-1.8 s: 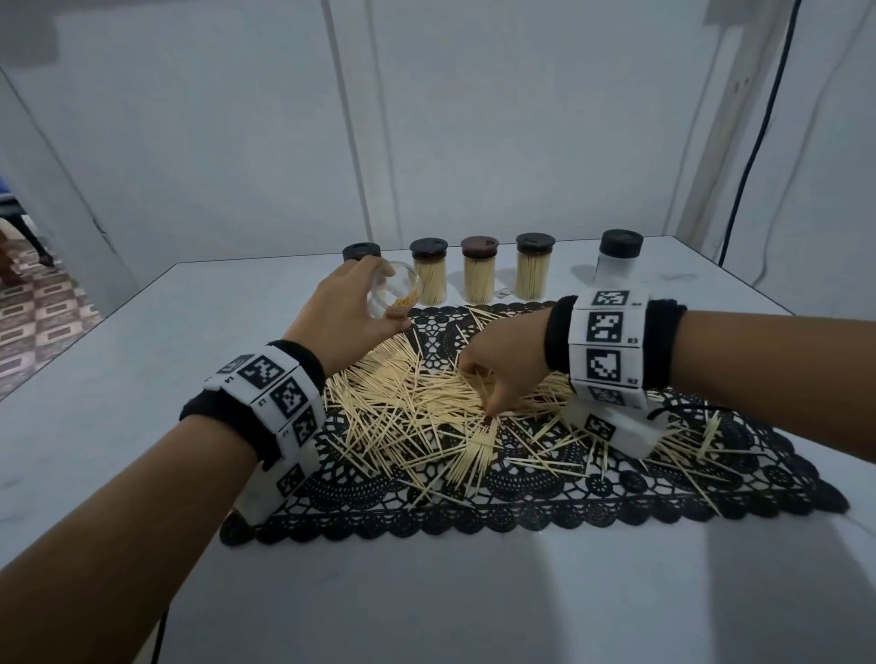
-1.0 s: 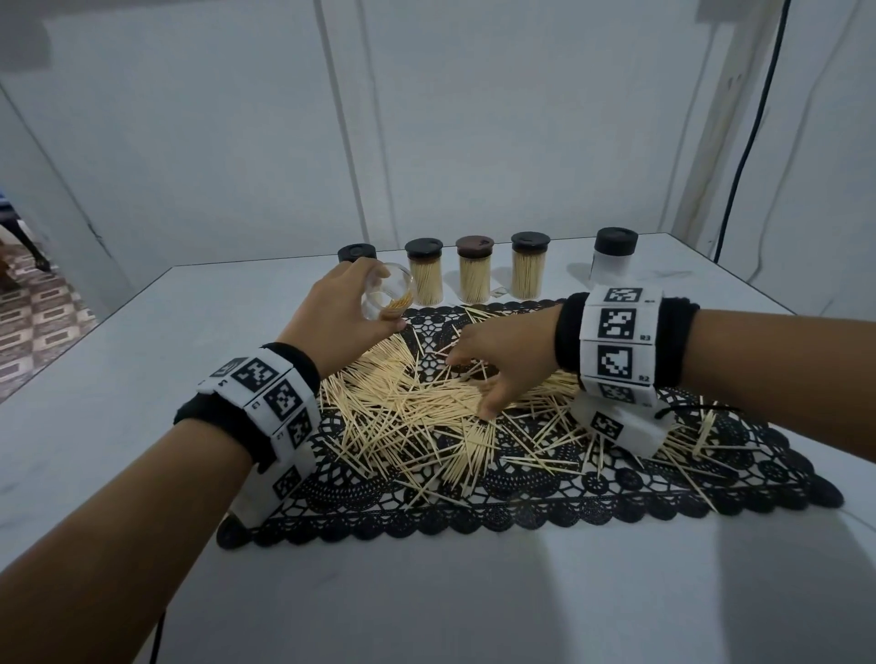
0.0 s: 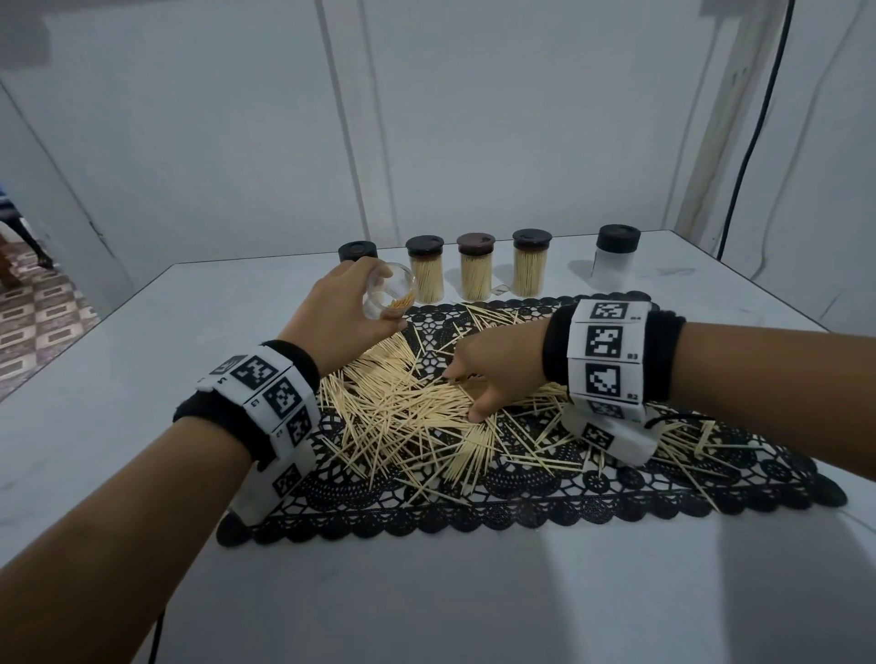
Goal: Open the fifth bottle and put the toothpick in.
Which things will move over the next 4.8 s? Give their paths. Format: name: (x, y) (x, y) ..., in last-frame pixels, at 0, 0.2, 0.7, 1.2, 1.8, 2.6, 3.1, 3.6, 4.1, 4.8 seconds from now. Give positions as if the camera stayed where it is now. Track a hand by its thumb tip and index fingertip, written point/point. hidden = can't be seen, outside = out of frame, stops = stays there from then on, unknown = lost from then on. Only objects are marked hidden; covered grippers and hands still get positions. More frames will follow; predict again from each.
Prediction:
clear plastic toothpick bottle: (389, 289) (389, 290) (389, 290) (390, 292) (403, 316) (409, 329) (412, 336) (412, 333) stops
bunch of toothpicks: hidden hidden hidden (461, 369) (472, 269) (426, 277) (421, 309) (415, 327) (416, 333) (412, 326)
left hand: (408, 318)/(390, 274) (408, 320)/(390, 274) (408, 320)/(390, 274) (407, 321)/(391, 275) (424, 346)/(406, 305) (435, 355)/(415, 317) (435, 364)/(413, 330) (435, 362)/(420, 318) (434, 364)/(419, 323) (434, 359)/(420, 314)
right hand: (460, 419)/(468, 400) (463, 403)/(475, 395) (453, 396)/(460, 388) (455, 386)/(470, 372) (459, 282)/(460, 281) (415, 278)/(414, 273) (408, 311)/(416, 308) (418, 302)/(407, 298) (432, 306)/(413, 309) (439, 304)/(413, 292)

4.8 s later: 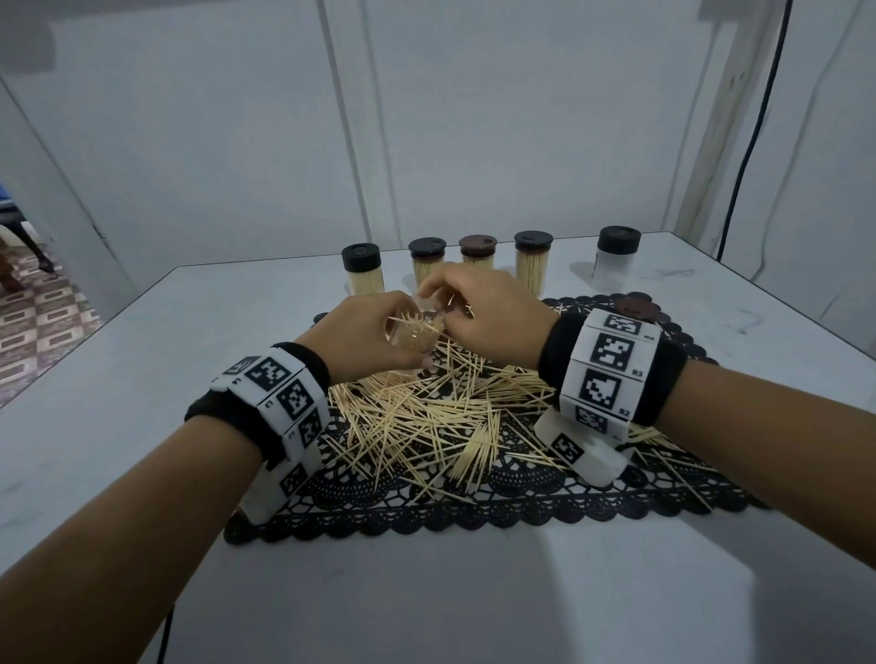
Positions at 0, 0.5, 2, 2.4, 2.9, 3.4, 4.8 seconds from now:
clear plastic toothpick bottle: (413, 330) (407, 331) (410, 310) (412, 314) stops
left hand: (438, 360)/(424, 315) (436, 361)/(422, 331) (429, 343)/(427, 290) (427, 347)/(423, 292) (427, 348)/(423, 297) stops
right hand: (443, 305)/(417, 293) (405, 330)/(409, 330) (455, 309)/(413, 310) (492, 251)/(458, 254) (607, 321)/(609, 321) (567, 345)/(560, 337) (582, 369)/(564, 375)

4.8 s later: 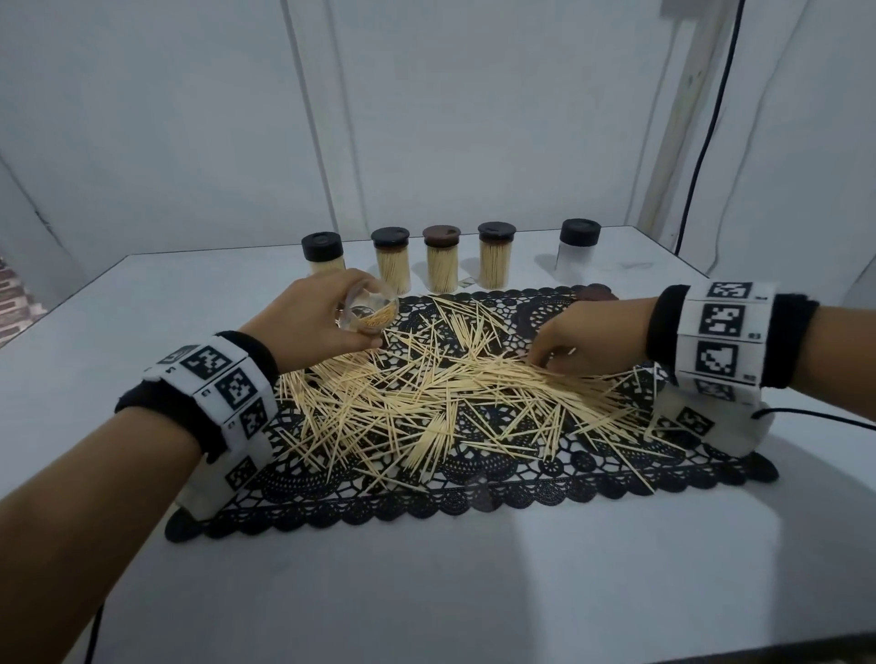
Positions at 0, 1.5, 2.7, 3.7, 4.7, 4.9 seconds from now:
clear plastic toothpick bottle: (367, 307) (365, 305) (369, 310) (376, 329) stops
bunch of toothpicks: hidden (568, 377) (498, 300) (384, 287) (380, 324) (380, 324)
left hand: (384, 342)/(382, 293) (384, 341)/(379, 290) (391, 346)/(380, 301) (400, 359)/(386, 321) stops
right hand: (539, 358)/(523, 365) (556, 397)/(559, 378) (486, 314)/(500, 314) (363, 294)/(382, 309) (396, 299)/(373, 310) (393, 297)/(362, 300)

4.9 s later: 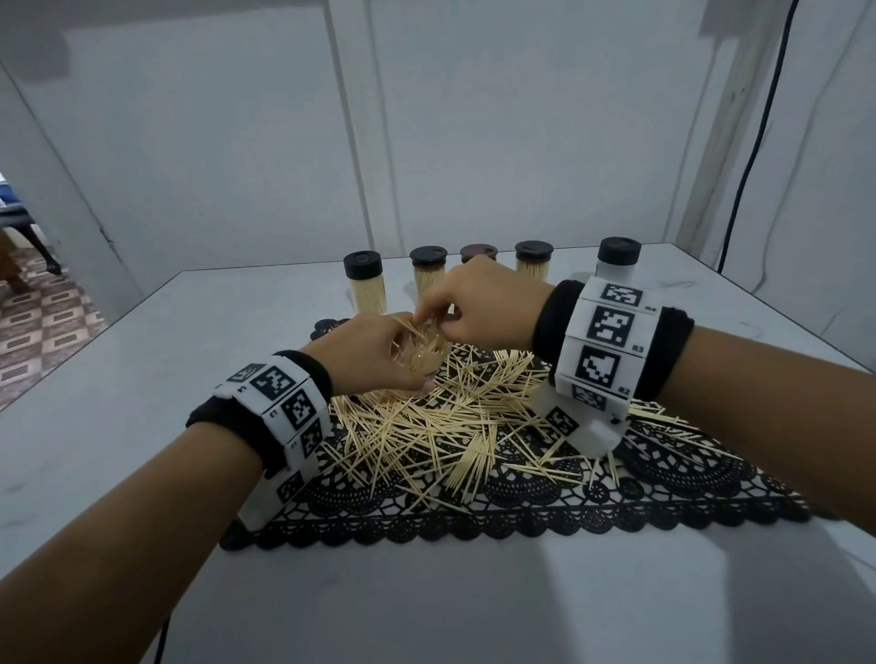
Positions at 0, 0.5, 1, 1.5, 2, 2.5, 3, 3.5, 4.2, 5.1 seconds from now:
clear plastic toothpick bottle: (418, 349) (417, 341) (413, 327) (410, 333) (416, 318) stops
bunch of toothpicks: (422, 342) (418, 338) (414, 329) (410, 332) (420, 322) stops
left hand: (440, 382)/(427, 335) (443, 372)/(429, 333) (436, 356)/(428, 317) (437, 362)/(429, 328) (433, 349)/(427, 298) (428, 348)/(428, 293) (428, 347)/(427, 293) (421, 344)/(416, 288) (422, 346)/(417, 294) (424, 347)/(419, 297)
right hand: (436, 316)/(405, 319) (418, 329)/(417, 329) (419, 312)/(412, 306) (411, 316)/(410, 312) (442, 296)/(420, 295) (461, 328)/(403, 304) (450, 325)/(418, 325) (454, 268)/(456, 282) (487, 326)/(484, 326) (505, 341)/(507, 342)

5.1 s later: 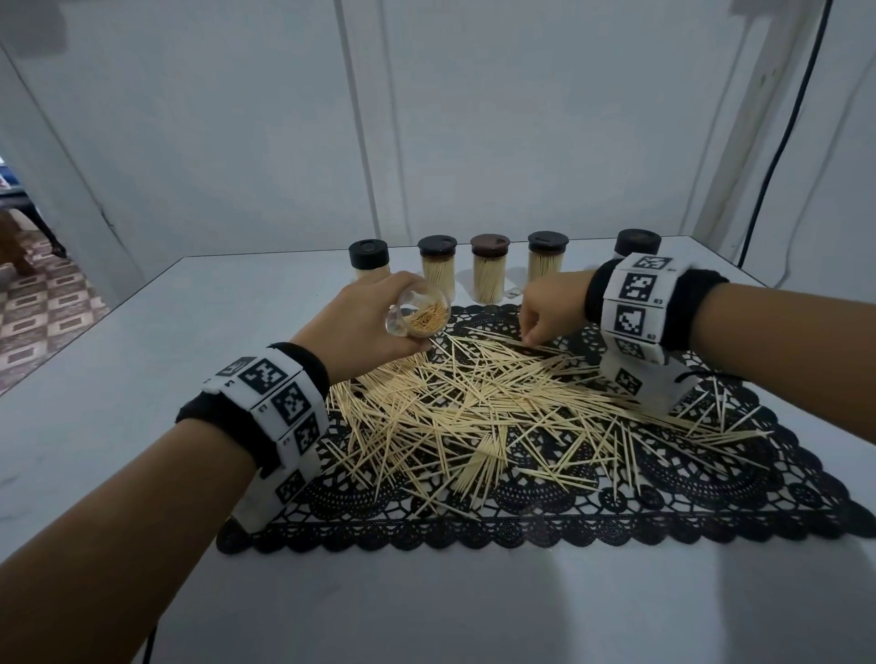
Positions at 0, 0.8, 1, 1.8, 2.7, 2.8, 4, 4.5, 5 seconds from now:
clear plastic toothpick bottle: (418, 311) (416, 312) (416, 311) (416, 312) (413, 312) (414, 315) (426, 341) stops
bunch of toothpicks: hidden hidden hidden (507, 392) (512, 331) (510, 310) (439, 303) (435, 321) (431, 324)
left hand: (432, 343)/(428, 290) (434, 344)/(427, 292) (434, 344)/(427, 292) (434, 345)/(430, 295) (435, 343)/(420, 294) (435, 346)/(418, 300) (450, 371)/(430, 331) (449, 369)/(430, 332) (450, 370)/(416, 344)
right hand: (516, 337)/(518, 338) (504, 373)/(482, 374) (496, 423)/(512, 393) (508, 407)/(522, 398) (500, 353)/(521, 354) (500, 335)/(512, 341) (424, 310)/(432, 320) (435, 304)/(436, 303) (444, 301)/(435, 291)

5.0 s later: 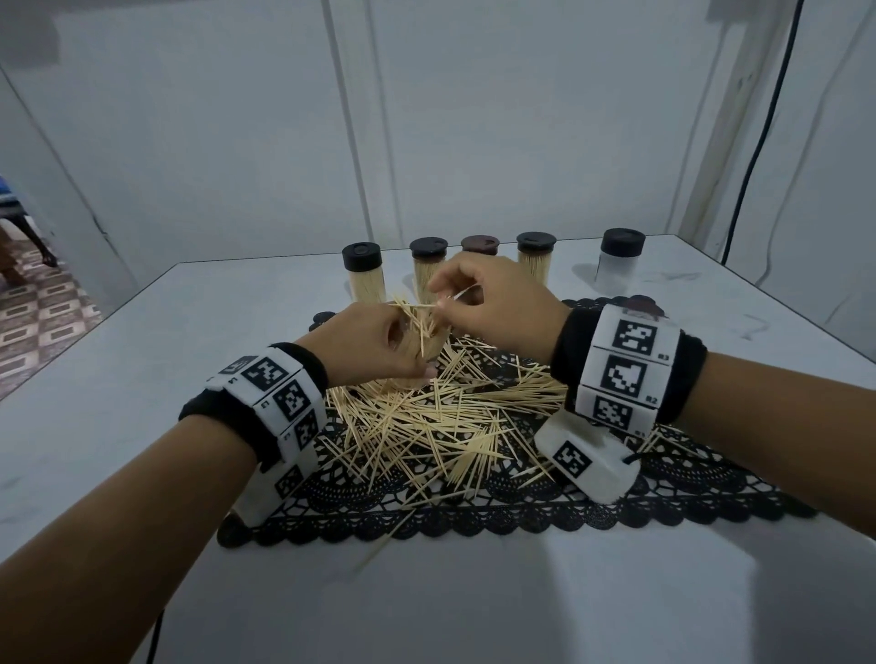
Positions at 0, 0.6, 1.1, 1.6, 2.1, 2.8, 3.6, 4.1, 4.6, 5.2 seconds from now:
clear plastic toothpick bottle: (422, 338) (416, 334) (415, 337) (421, 334) (421, 335) (420, 332) (415, 322) (418, 324) (415, 325) (406, 307)
bunch of toothpicks: (423, 322) (409, 316) (407, 320) (431, 299) (429, 302) (425, 314) (413, 316) (416, 320) (415, 324) (410, 303)
left hand: (443, 367)/(410, 343) (439, 363)/(429, 340) (436, 365)/(421, 340) (443, 363)/(419, 326) (442, 364)/(418, 324) (443, 357)/(424, 317) (439, 348)/(422, 308) (439, 350)/(416, 316) (436, 349)/(420, 315) (434, 330)/(414, 293)
right hand: (435, 300)/(426, 290) (432, 317)/(404, 302) (397, 324)/(404, 323) (422, 285)/(420, 298) (419, 287)/(413, 302) (420, 293)/(405, 263) (425, 286)/(416, 285) (422, 298)/(414, 297) (406, 306)/(402, 300) (427, 303)/(394, 273)

